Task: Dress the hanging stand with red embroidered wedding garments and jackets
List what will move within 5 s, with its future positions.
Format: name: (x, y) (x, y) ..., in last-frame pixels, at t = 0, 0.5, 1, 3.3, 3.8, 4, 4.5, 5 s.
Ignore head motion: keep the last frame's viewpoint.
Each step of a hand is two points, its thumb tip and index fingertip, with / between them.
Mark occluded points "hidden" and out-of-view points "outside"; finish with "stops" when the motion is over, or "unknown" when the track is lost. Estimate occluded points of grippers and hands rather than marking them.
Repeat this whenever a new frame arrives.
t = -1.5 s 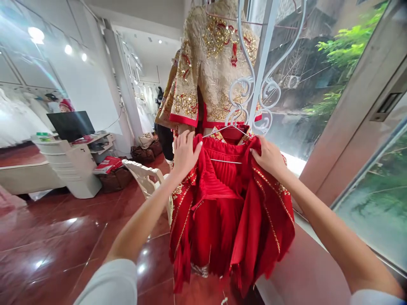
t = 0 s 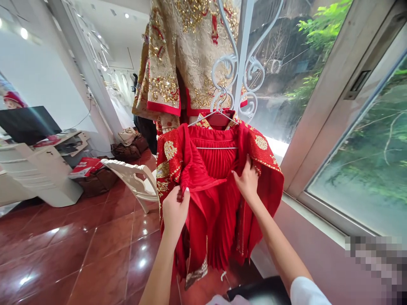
red pleated skirt with gold embroidery: (215, 193) (217, 199) (223, 201) hidden (207, 207) (203, 202) (206, 192) (207, 191)
left hand: (187, 190)/(186, 197) (201, 173)/(198, 175) (236, 153)/(234, 155) (231, 158)/(231, 160) (224, 146)/(230, 148) (212, 155)/(219, 151) (189, 191)/(183, 188) (183, 198)/(179, 196)
right hand: (238, 170)/(249, 156) (271, 145)/(269, 130) (279, 139)/(279, 139) unknown

